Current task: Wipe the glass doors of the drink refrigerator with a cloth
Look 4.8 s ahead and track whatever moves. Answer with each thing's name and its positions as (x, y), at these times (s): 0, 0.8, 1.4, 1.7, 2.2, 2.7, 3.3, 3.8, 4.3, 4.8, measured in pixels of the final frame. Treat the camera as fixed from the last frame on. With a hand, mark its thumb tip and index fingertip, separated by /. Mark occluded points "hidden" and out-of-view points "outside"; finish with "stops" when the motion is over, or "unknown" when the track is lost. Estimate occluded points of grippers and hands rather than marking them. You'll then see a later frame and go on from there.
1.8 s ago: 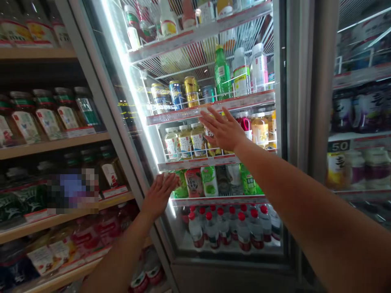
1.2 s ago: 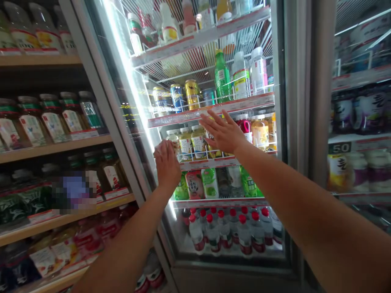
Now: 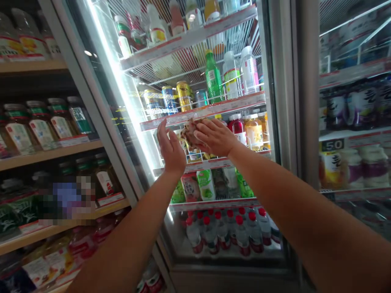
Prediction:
brown patterned cloth: (192, 133) (200, 129) (216, 104) (210, 118) (219, 103) (224, 111) (218, 115) (203, 148) (229, 103) (222, 107)
right hand: (198, 145)/(193, 135) (206, 137)/(195, 133) (214, 115)/(208, 107) (214, 130)/(206, 127) (221, 117)/(212, 113) (226, 121)/(219, 115) (221, 126)/(213, 122) (212, 155)/(203, 154) (232, 115)/(223, 111) (226, 120)/(217, 117)

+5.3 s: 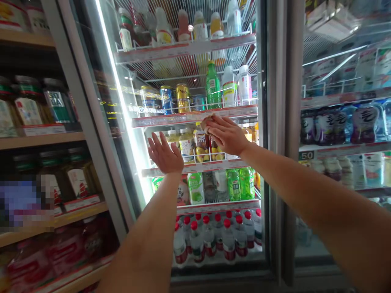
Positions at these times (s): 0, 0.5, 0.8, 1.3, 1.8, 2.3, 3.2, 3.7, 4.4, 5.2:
brown patterned cloth: (209, 125) (203, 139) (213, 134) (224, 127) (205, 151) (201, 174) (220, 144) (204, 178) (238, 118) (201, 165)
right hand: (213, 135)/(204, 132) (209, 150)/(200, 146) (222, 144)/(213, 142) (226, 140)/(216, 134) (211, 164)/(201, 160) (211, 184)/(203, 182) (225, 155)/(215, 149) (211, 189)/(202, 186) (239, 128)/(231, 122) (210, 177)/(198, 173)

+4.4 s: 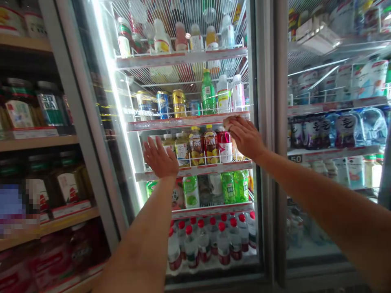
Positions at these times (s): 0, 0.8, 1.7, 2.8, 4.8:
brown patterned cloth: (231, 125) (196, 169) (223, 113) (191, 140) (195, 151)
right hand: (232, 133)/(224, 127) (204, 180)/(193, 177) (224, 123)/(216, 118) (197, 150)/(187, 146) (204, 158)/(197, 155)

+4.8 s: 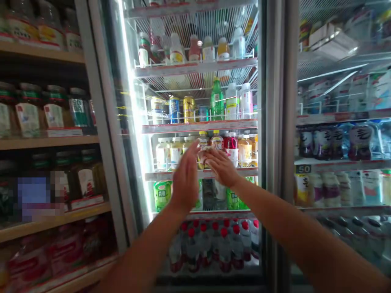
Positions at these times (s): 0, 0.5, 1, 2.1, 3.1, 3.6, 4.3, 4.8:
brown patterned cloth: (205, 155) (214, 162) (222, 160) (209, 153) (227, 163) stops
right hand: (214, 163)/(207, 159) (230, 168)/(224, 158) (236, 170)/(230, 156) (234, 172)/(234, 156) (233, 172)/(229, 160) stops

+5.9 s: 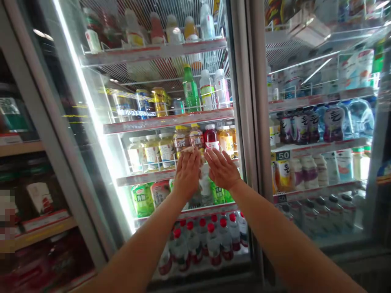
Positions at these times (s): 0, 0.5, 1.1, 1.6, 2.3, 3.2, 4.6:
brown patterned cloth: (190, 156) (188, 168) (174, 163) (185, 168) (175, 159) (121, 163) (209, 190)
left hand: (195, 169)/(199, 151) (188, 182)/(197, 169) (178, 178)/(183, 163) (186, 184)/(195, 171) (179, 175)/(183, 159) (141, 165)/(126, 151) (208, 204)/(216, 192)

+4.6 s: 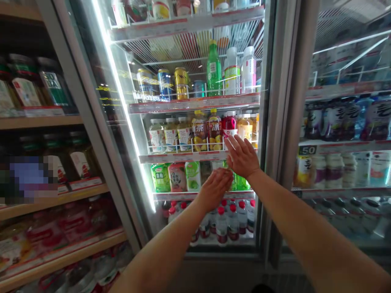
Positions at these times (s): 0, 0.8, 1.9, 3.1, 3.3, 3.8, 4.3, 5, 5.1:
brown patterned cloth: (225, 175) (171, 157) hidden (201, 155) (209, 157) (210, 166) (202, 162) (197, 150) (216, 118)
left hand: (223, 188)/(231, 177) (185, 167)/(180, 153) unknown
right hand: (229, 154)/(225, 139) (229, 155)/(225, 140) (230, 155)/(224, 139) (207, 169)/(201, 152) (215, 157)/(206, 149) (221, 171)/(204, 163) (206, 169)/(196, 158) (205, 159)/(192, 150) (218, 136)/(210, 123)

